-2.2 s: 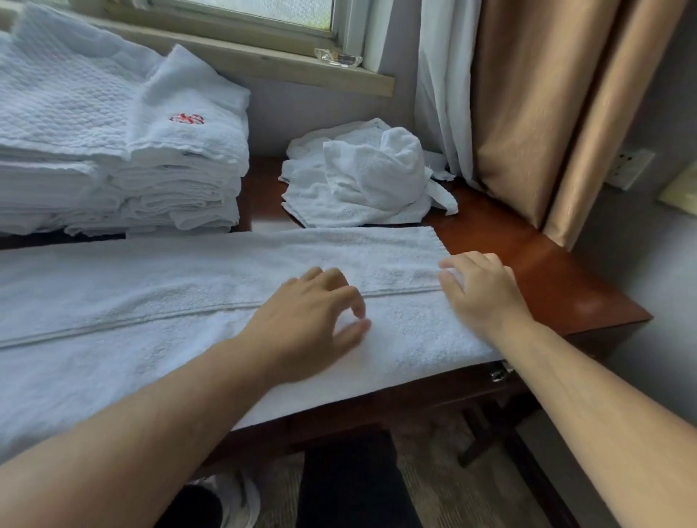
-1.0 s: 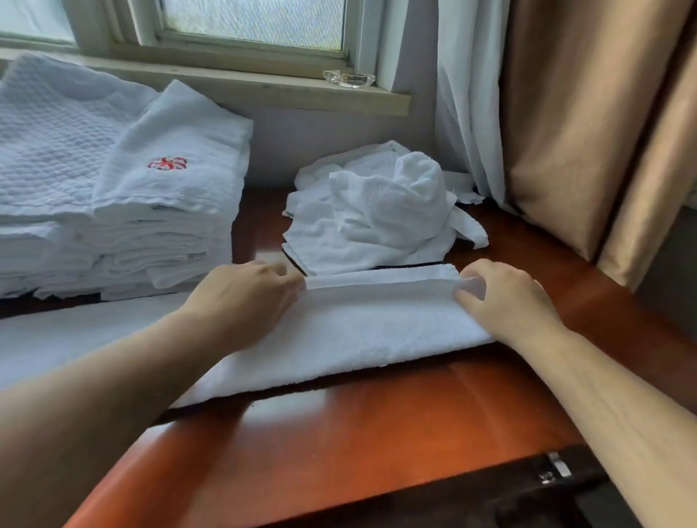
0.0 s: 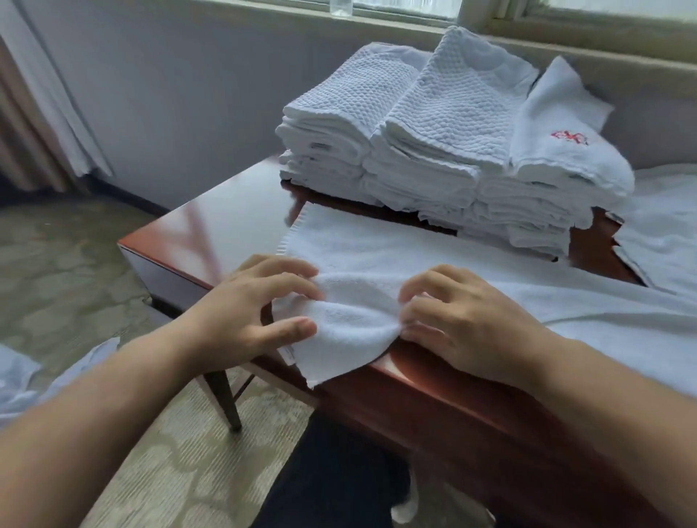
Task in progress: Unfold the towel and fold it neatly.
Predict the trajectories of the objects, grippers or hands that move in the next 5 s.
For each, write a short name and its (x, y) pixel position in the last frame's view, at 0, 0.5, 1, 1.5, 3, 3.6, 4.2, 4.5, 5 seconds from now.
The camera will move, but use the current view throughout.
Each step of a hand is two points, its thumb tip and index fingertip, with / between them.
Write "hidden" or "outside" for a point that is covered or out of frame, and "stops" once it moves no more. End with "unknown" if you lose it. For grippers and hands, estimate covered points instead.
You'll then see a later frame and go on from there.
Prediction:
white towel with red flower logo: (534, 299) (500, 300) (495, 289) (538, 294) (503, 312) (463, 319) (548, 336) (636, 328) (471, 269)
left hand: (319, 327)/(326, 298) (316, 233)/(321, 224) (283, 213)/(277, 196) (379, 265)/(371, 229) (683, 357)/(665, 310) (678, 367)/(650, 314) (633, 229)/(661, 279) (474, 255)/(463, 269) (316, 220)/(328, 214)
right hand: (400, 321)/(406, 316) (396, 240)/(408, 219) (395, 229)/(405, 216) (435, 272)/(432, 243) outside outside outside (501, 274)/(465, 250) (374, 265)/(389, 272)

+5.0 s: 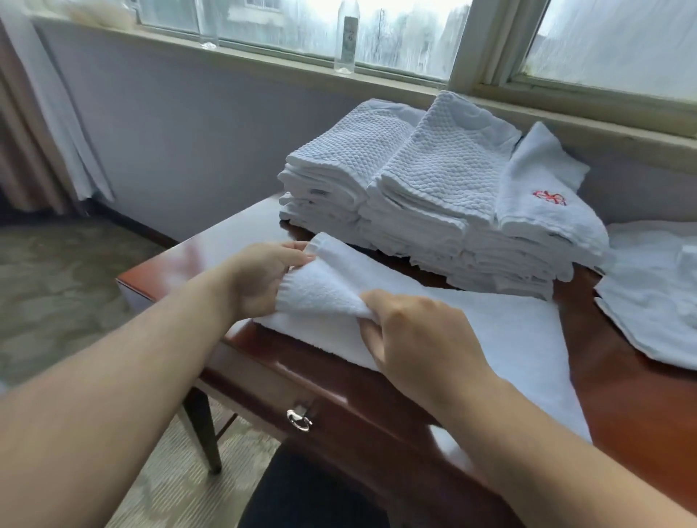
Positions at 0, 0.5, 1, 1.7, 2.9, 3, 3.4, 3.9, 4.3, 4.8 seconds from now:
white towel with red flower logo: (457, 321) (412, 310) (364, 300) (369, 323) (446, 371) (430, 364) (435, 329) (477, 302) (501, 235) (475, 154)
left hand: (311, 265)/(323, 258) (274, 237)/(295, 233) (253, 242)/(276, 241) (353, 286)/(356, 263) (445, 384)/(459, 360) (428, 351)/(438, 348) (409, 368)/(426, 367) (416, 302)/(470, 298) (437, 314)/(431, 263) (420, 176)/(434, 162)
right hand: (365, 313)/(379, 321) (302, 293)/(317, 307) (316, 293)/(317, 308) (409, 296)/(395, 289) (538, 288)/(536, 247) (560, 255)/(539, 236) (514, 240)/(508, 215) (596, 199)/(517, 230) (546, 116)/(522, 131) (536, 69)/(511, 78)

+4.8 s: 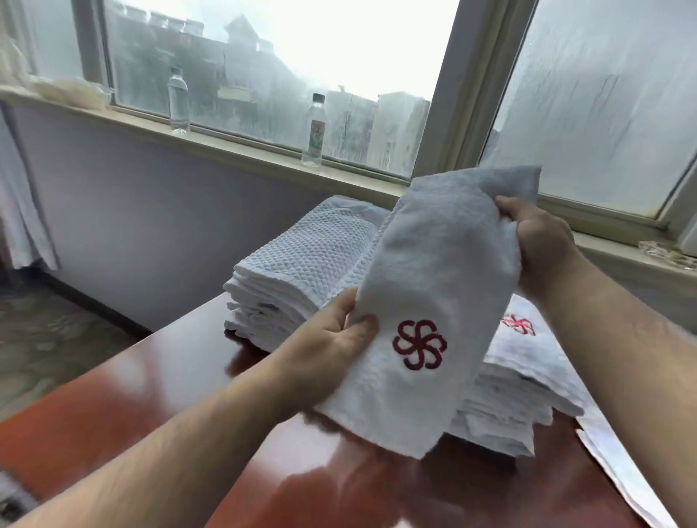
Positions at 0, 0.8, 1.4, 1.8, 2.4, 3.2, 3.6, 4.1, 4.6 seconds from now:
white towel with red flower logo: (436, 299) (424, 280) (426, 258) stops
white towel with flower logo and tag: (621, 463) (621, 463) (621, 463) (621, 463) (621, 463) outside outside outside hidden
left hand: (377, 314)/(392, 297) (386, 262)/(384, 266) (424, 269)/(413, 247) (420, 278)/(406, 254) outside outside/(692, 402) outside/(681, 422) (648, 393)/(673, 410) outside
right hand: (490, 203)/(467, 208) (452, 226)/(454, 231) (434, 236)/(435, 227) (458, 236)/(463, 256) outside outside outside outside unknown

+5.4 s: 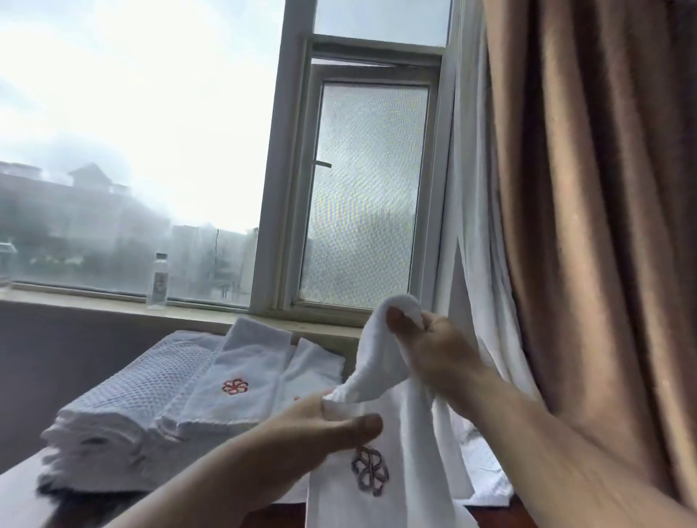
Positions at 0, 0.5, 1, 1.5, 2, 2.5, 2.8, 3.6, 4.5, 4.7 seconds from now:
white towel with flower logo and tag: (392, 425) (321, 417) (327, 452) outside outside outside outside outside outside outside
left hand: (380, 417)/(394, 408) (313, 370)/(330, 374) (259, 389)/(261, 402) outside outside outside outside outside outside outside
right hand: (383, 305)/(381, 331) (336, 466)/(341, 452) (367, 387)/(377, 370) (350, 524)/outside outside/(422, 522) outside outside/(457, 517) outside outside outside/(482, 526)

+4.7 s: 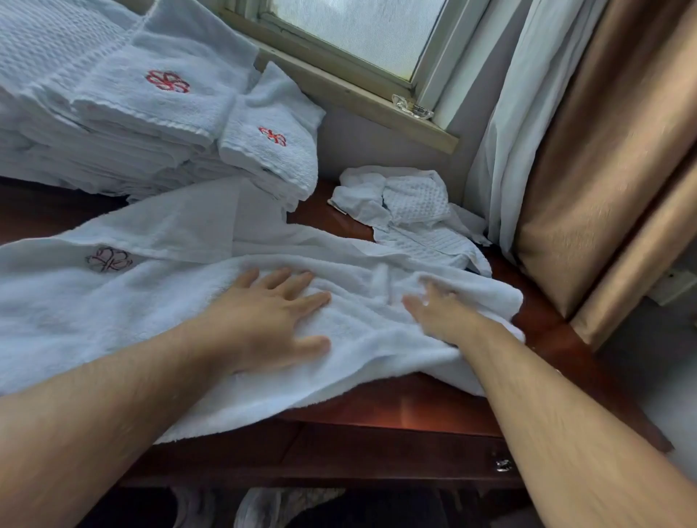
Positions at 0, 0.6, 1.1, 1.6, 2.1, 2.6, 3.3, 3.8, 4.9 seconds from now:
white towel with flower logo and tag: (251, 305) (274, 319) (266, 328) (277, 343) (222, 327) (193, 346) (261, 338) (312, 331) (303, 350)
left hand: (329, 335)/(332, 283) (332, 331)/(324, 279) (320, 398)/(344, 322) (199, 250)/(171, 220) (124, 148)/(102, 167) (26, 175)/(54, 212) (303, 266)/(297, 228) (373, 270)/(372, 275) (396, 323)/(405, 320)
right hand: (407, 300)/(430, 291) (408, 293)/(423, 294) (400, 335)/(432, 311) (244, 270)/(243, 264) (241, 287)/(228, 266) (217, 283)/(232, 289) (411, 245)/(409, 271) (432, 267)/(443, 302) (504, 318)/(545, 298)

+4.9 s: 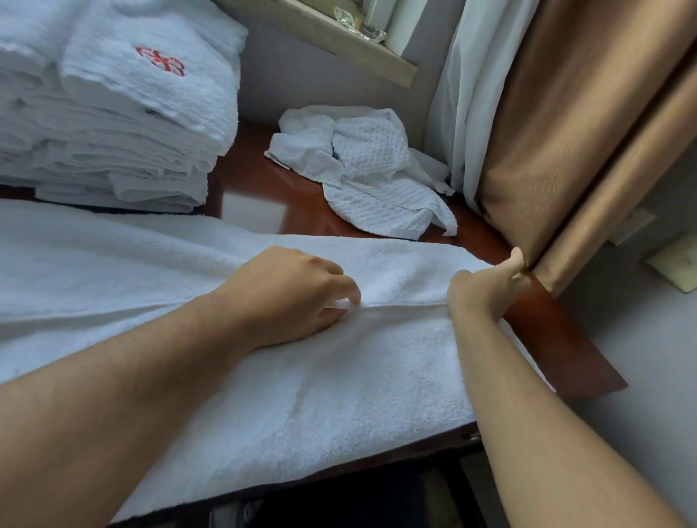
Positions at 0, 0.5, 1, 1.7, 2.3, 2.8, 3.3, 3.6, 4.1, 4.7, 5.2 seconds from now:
white towel with flower logo and tag: (245, 348) (248, 352) (223, 352) (48, 416) (48, 416) (48, 416) (102, 465) (152, 369) (186, 284) (211, 285) (247, 268)
left hand: (356, 306)/(366, 299) (347, 306)/(358, 307) (265, 283)/(284, 242) outside outside outside outside outside outside (351, 292)/(346, 274) (346, 226)/(340, 236)
right hand: (474, 278)/(515, 252) (401, 259)/(402, 269) (393, 258)/(400, 256) outside (32, 287)/(70, 224) outside/(49, 385) (70, 492)/(98, 461) (163, 320)/(163, 321) (139, 224)/(171, 222) (420, 313)/(422, 305) (439, 233)/(424, 235)

